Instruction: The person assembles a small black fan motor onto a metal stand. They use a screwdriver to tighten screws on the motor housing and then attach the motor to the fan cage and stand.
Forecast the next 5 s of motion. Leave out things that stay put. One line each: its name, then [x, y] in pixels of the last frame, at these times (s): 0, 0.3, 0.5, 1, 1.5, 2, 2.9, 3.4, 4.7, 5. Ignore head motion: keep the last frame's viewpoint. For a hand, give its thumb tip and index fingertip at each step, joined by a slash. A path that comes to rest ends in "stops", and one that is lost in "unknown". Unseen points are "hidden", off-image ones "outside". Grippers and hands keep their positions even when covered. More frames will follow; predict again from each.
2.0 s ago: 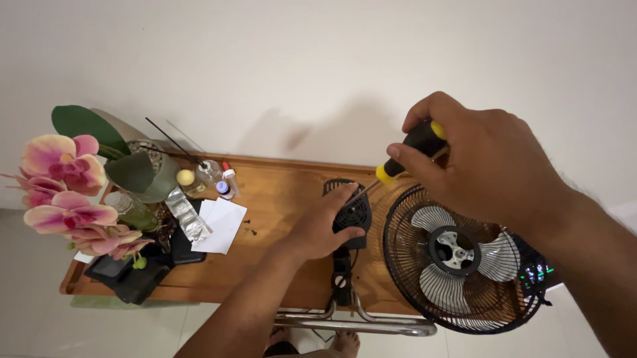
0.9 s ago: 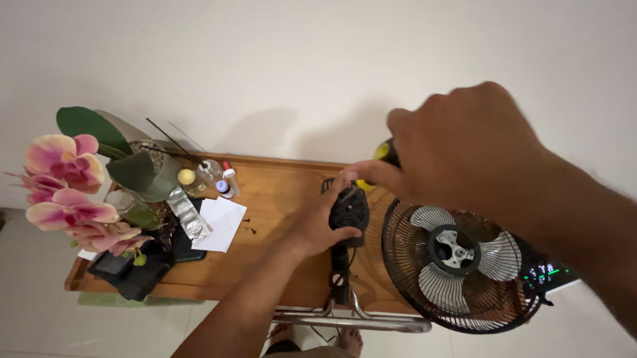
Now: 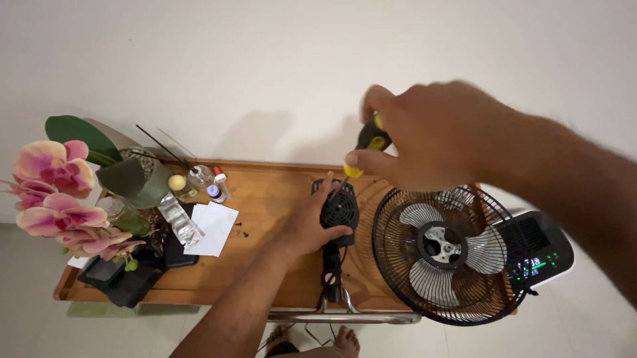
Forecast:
yellow and black screwdriver: [354, 167] [354, 166] [355, 164] [357, 165] [355, 166] [354, 175] [379, 156] [379, 158] [367, 164] [370, 155]
left hand: [349, 233]/[327, 170] [349, 233]/[327, 170] [348, 232]/[328, 170] [348, 233]/[327, 171] [348, 233]/[329, 171] [347, 231]/[331, 171] [349, 230]/[339, 182] [348, 234]/[333, 175] stops
right hand: [355, 152]/[397, 127] [357, 147]/[388, 113] [357, 148]/[403, 131] [357, 144]/[405, 131] [356, 144]/[413, 132] [348, 168]/[367, 142] [380, 129]/[402, 116] [377, 142]/[399, 118] [376, 160]/[414, 126] [373, 133]/[431, 127]

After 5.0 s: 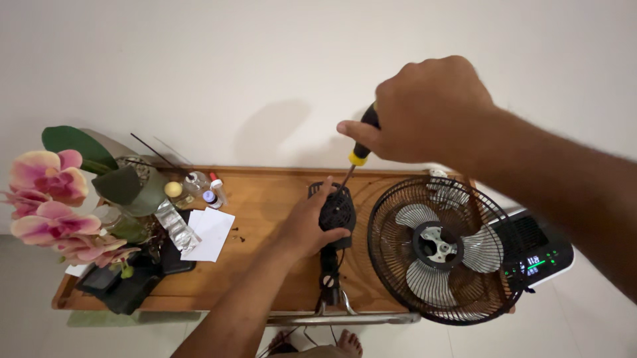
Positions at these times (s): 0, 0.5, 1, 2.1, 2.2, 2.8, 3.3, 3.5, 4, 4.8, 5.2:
yellow and black screwdriver: [359, 156] [363, 152] [360, 155] [356, 156] [357, 152] [421, 186] [440, 204] [457, 194] [471, 191] [419, 199] [375, 202]
black fan motor on metal stand: [336, 216] [334, 213] [335, 215] [333, 214] [333, 213] [326, 215] [343, 222] [342, 209] [346, 179] [340, 190] [329, 196]
left hand: [346, 235]/[327, 175] [344, 234]/[326, 174] [344, 234]/[327, 176] [343, 232]/[325, 173] [343, 232]/[323, 173] [338, 226]/[317, 204] [350, 239]/[335, 202] [352, 228]/[335, 191] [363, 208]/[315, 138] [355, 227]/[318, 160] [341, 237]/[307, 162]
right hand: [360, 134]/[418, 126] [362, 123]/[407, 109] [356, 128]/[402, 117] [347, 138]/[387, 106] [352, 128]/[386, 101] [459, 142]/[449, 160] [483, 179]/[460, 196] [496, 180]/[473, 196] [505, 191]/[479, 201] [456, 203]/[435, 208] [399, 213]/[399, 211]

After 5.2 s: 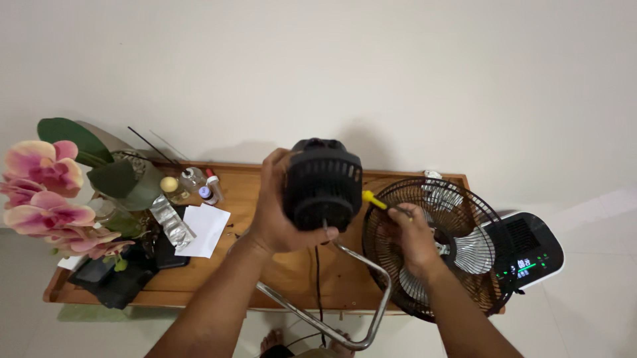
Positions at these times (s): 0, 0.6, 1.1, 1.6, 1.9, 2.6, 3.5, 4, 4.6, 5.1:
yellow and black screwdriver: [369, 197] hidden hidden hidden hidden hidden [333, 216] stops
black fan motor on metal stand: [323, 189] [305, 204] [311, 210] [319, 210] [320, 207] [320, 194] [293, 182] stops
black wire rear fan cage: [436, 248] [436, 248] [436, 248] [436, 248] [436, 248] [431, 242] [384, 270] [348, 268] [308, 227] [325, 231]
left hand: [334, 230]/[302, 155] [321, 252]/[290, 174] [321, 253]/[288, 184] [328, 248]/[296, 186] [331, 246]/[298, 184] [333, 254]/[299, 186] [288, 259]/[308, 211] [288, 325]/[309, 240] [281, 239]/[309, 190] [289, 234]/[316, 187]
right hand: [394, 211]/[394, 210] [348, 232]/[355, 215] [332, 242]/[332, 222] [339, 242]/[339, 218] [341, 244]/[339, 216] [406, 246]/[417, 242] [379, 261]/[380, 252] [350, 263]/[346, 255] [399, 264]/[387, 261] [409, 227]/[410, 215]

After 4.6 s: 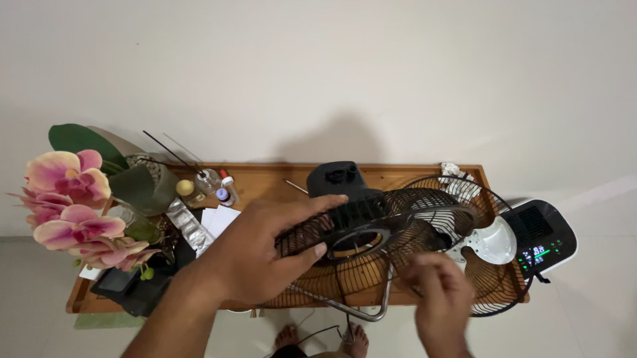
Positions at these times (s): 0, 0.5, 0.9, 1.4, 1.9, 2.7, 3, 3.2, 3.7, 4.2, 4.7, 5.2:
black fan motor on metal stand: [340, 191] [340, 191] [340, 191] [340, 191] [347, 211] [335, 194] [327, 196] [333, 198] [341, 216] [331, 230] [325, 217] [313, 207]
black wire rear fan cage: [360, 242] [364, 236] [359, 230] [356, 230] [350, 233] [346, 200] [338, 197] [344, 198] [354, 215] [337, 233] [330, 216] [324, 207]
left hand: [320, 250]/[345, 197] [326, 244]/[353, 193] [324, 231]/[354, 189] [343, 245]/[357, 195] [328, 220]/[341, 190] [320, 157]/[325, 147] [316, 131]/[324, 140] [317, 127]/[319, 136] [331, 147]/[315, 149] [307, 163]/[317, 173] [305, 162]/[312, 178] [277, 135]/[280, 153]
right hand: [425, 262]/[412, 260] [434, 225]/[434, 213] [428, 221]/[425, 217] [427, 219]/[423, 219] [451, 249]/[386, 231] [338, 333]/[333, 313] [350, 344]/[343, 323] [367, 342]/[351, 325] [369, 343]/[354, 318] [375, 317]/[365, 282] [359, 272]/[357, 232] [316, 246]/[323, 201]

